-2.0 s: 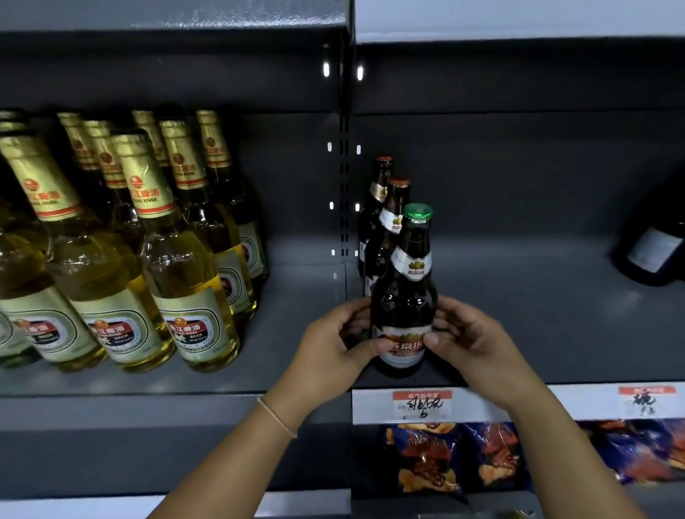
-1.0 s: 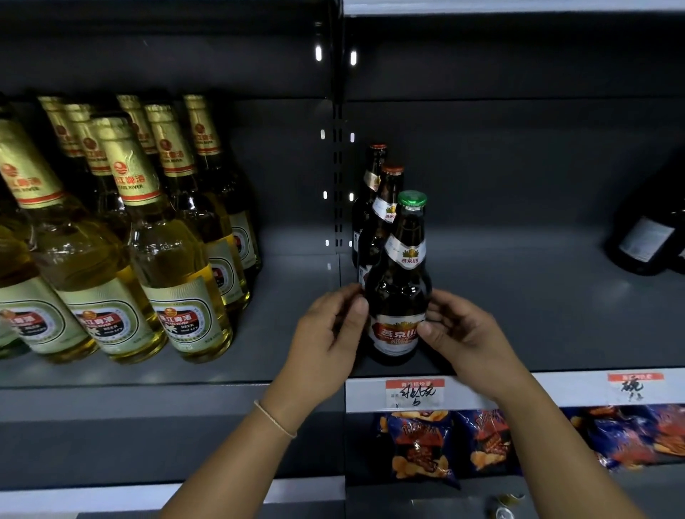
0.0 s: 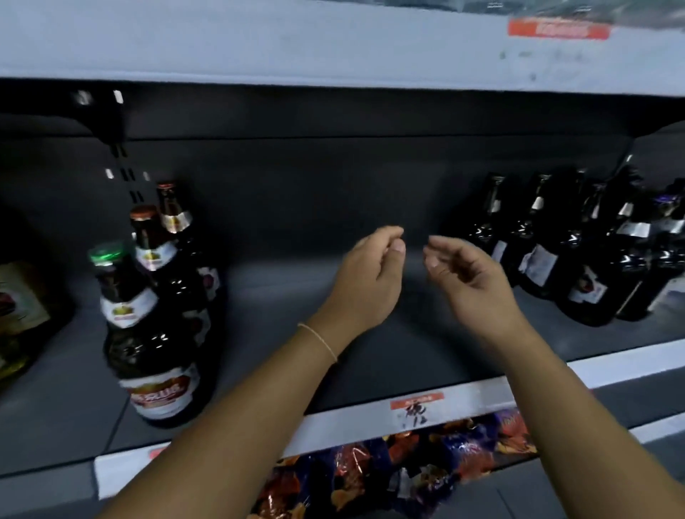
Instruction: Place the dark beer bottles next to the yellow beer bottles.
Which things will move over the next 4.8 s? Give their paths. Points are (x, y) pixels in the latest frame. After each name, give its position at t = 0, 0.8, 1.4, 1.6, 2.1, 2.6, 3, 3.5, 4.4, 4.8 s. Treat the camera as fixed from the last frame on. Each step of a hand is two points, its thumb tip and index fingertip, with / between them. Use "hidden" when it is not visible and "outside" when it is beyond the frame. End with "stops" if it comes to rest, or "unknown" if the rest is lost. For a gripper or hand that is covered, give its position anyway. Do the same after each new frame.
dark beer bottle with green cap: (478, 235) (473, 242) (394, 265) (351, 264) (291, 264) (283, 256) (272, 253) (271, 250) (264, 250) (261, 246)
left hand: (398, 242)/(402, 229) (424, 247)/(416, 235) (400, 298)/(376, 276) (369, 307)/(340, 269) (318, 308)/(273, 277) (292, 300)/(256, 280) (273, 314)/(270, 284) (275, 313)/(265, 274) (270, 314)/(260, 282) (336, 282)/(328, 244)
right hand: (428, 265)/(427, 243) (473, 212)/(483, 210) (376, 231)/(404, 243) (327, 233)/(359, 247) (253, 232)/(282, 245) (275, 286)/(286, 250) (262, 274)/(277, 243) (258, 270)/(280, 238) (286, 278)/(302, 244) (376, 243)/(385, 226)

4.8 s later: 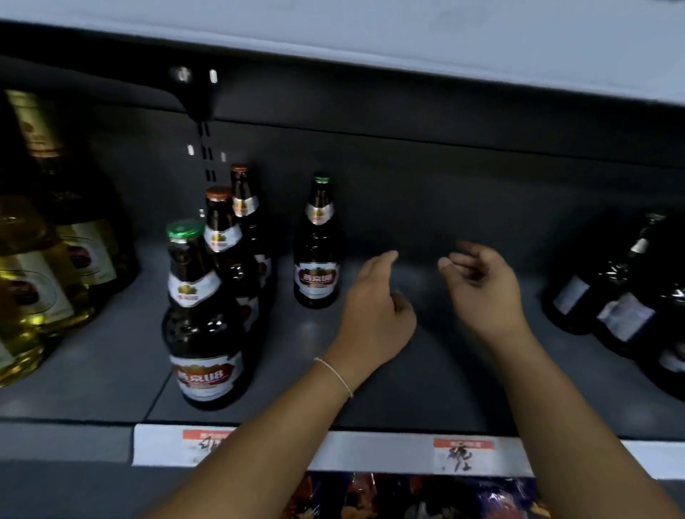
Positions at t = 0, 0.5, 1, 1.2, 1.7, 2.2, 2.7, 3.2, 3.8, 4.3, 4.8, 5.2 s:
dark beer bottle with green cap: (594, 280) (606, 277) (589, 279) (582, 275) (550, 284) (416, 286) (334, 281) (325, 283) (322, 284) (320, 282) (314, 284) (314, 284)
left hand: (394, 296)/(392, 253) (541, 303)/(544, 260) (538, 299)/(538, 260) (534, 302)/(531, 264) (514, 312)/(497, 272) (435, 335)/(409, 290) (341, 329)/(309, 293) (325, 334)/(302, 291) (320, 338)/(303, 293) (323, 344)/(305, 290) (347, 361)/(348, 359) (512, 278)/(511, 240)
right hand: (443, 261)/(455, 243) (606, 268)/(634, 260) (600, 257)/(645, 247) (600, 254)/(654, 241) (554, 252)/(572, 264) (404, 254)/(434, 254) (297, 252)/(339, 248) (331, 275)/(331, 269) (331, 313)/(331, 288) (329, 311)/(328, 286) (396, 287)/(389, 274) (548, 283)/(537, 267)

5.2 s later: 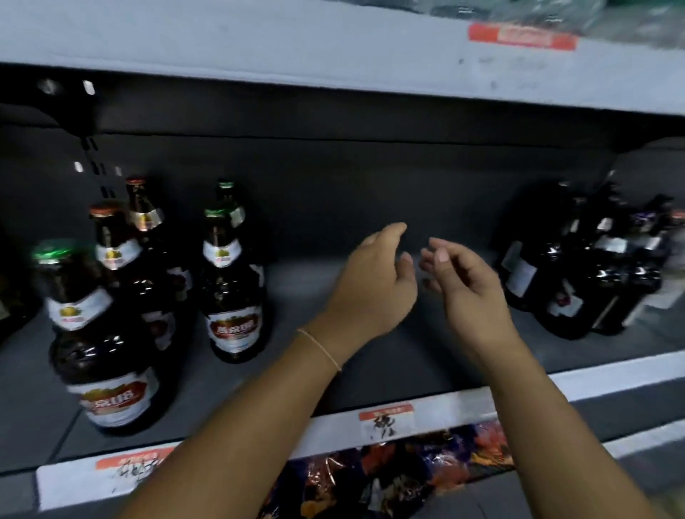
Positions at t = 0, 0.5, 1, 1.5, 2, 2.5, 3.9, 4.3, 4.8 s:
dark beer bottle with blue cap: (589, 278) (589, 278) (596, 281) (547, 295) (386, 306) (270, 329) (241, 328) (238, 327) (233, 330)
left hand: (404, 255)/(401, 222) (535, 265)/(539, 244) (550, 269)/(548, 251) (514, 318)/(498, 277) (391, 370)/(372, 318) (267, 396)/(248, 330) (237, 399)/(214, 349) (240, 397)/(213, 344) (240, 395)/(209, 340)
right hand: (436, 255)/(427, 242) (620, 251)/(636, 240) (596, 241)/(634, 233) (557, 260)/(567, 245) (390, 270)/(393, 246) (257, 299)/(261, 260) (268, 297)/(243, 293) (270, 295)/(239, 296) (271, 262)/(269, 266)

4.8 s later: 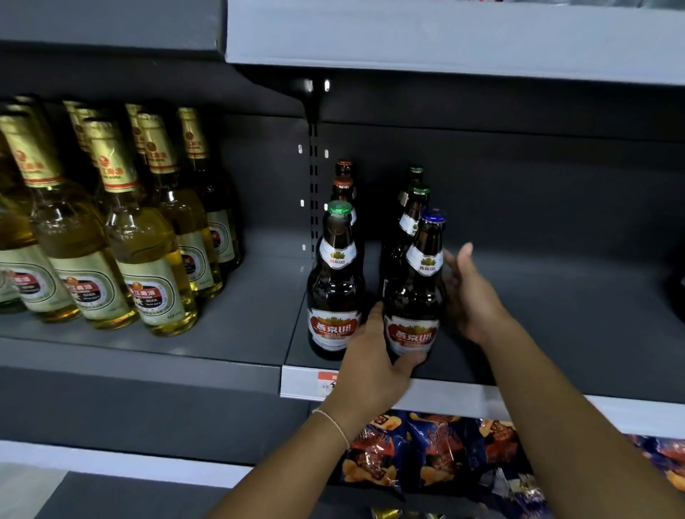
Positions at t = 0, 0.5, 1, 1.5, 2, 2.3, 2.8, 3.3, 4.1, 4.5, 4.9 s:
dark beer bottle with navy cap: outside outside outside outside outside outside outside outside outside (624, 269) (522, 259)
left hand: (424, 349)/(395, 300) (420, 349)/(390, 297) (420, 349)/(390, 298) (419, 348)/(391, 301) (418, 350)/(398, 313) (419, 353)/(408, 344) outside/(673, 240) outside outside/(649, 269) (643, 320)/(584, 271) (530, 301)/(493, 267)
right hand: (465, 240)/(435, 246) (433, 235)/(412, 247) (433, 271)/(416, 269) (446, 286)/(424, 284) (424, 319)/(420, 298) (465, 310)/(453, 293) outside outside outside (600, 229)/(653, 236) (509, 228)/(540, 236)

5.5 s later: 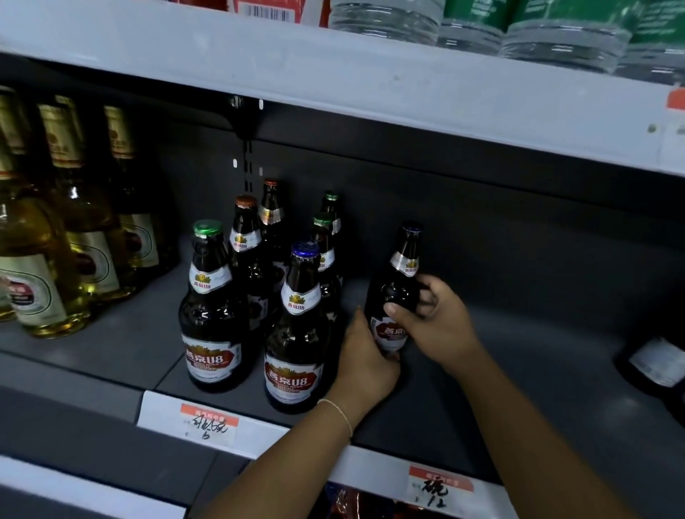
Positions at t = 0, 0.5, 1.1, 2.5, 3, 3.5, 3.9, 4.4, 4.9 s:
dark beer bottle with navy cap: (395, 293) (384, 279) (383, 279) (384, 268) stops
dark beer bottle with orange cap: outside outside outside outside outside outside outside (640, 391) (477, 339)
left hand: (397, 355)/(382, 313) (383, 350)/(379, 311) (377, 348)/(376, 304) (526, 322)/(513, 296) outside outside outside (623, 453)/(599, 403) (483, 413)/(460, 355)
right hand: (387, 310)/(404, 279) (374, 294)/(400, 264) (378, 306)/(401, 283) (570, 317)/(578, 306) outside outside outside (634, 411)/(665, 372) (481, 371)/(491, 325)

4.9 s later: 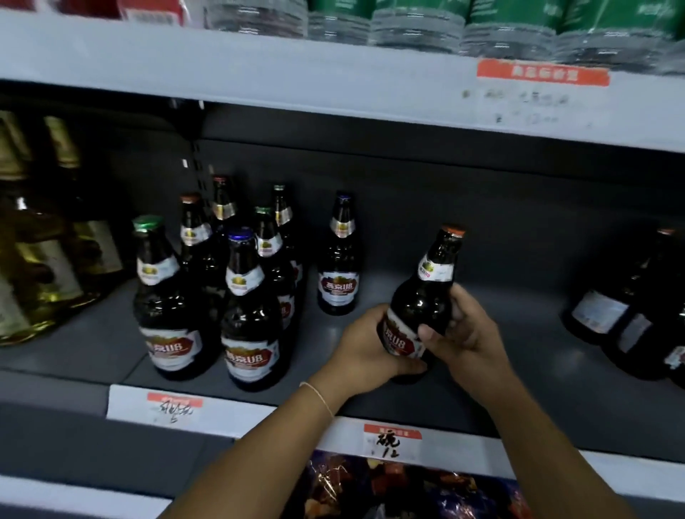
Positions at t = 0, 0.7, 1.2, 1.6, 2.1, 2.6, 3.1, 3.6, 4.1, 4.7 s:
dark beer bottle with orange cap: (421, 305) (340, 294) (331, 286) stops
dark beer bottle with navy cap: (676, 318) (676, 318) (676, 318) (676, 318) (676, 318) (676, 318) (676, 318) (676, 318) (670, 319) (656, 326)
left hand: (426, 369)/(407, 322) (367, 335)/(329, 301) (331, 341)/(322, 298) (329, 337)/(324, 297) (328, 339)/(308, 296) (333, 354)/(302, 298) (446, 334)/(451, 264) (613, 323)/(628, 274) (625, 326)/(642, 283) (610, 345)/(607, 299)
right hand: (421, 332)/(430, 290) (355, 312)/(356, 262) (352, 318)/(348, 296) (354, 322)/(349, 300) (346, 331)/(347, 297) (352, 325)/(352, 296) (486, 300)/(482, 282) outside outside (664, 289)/outside

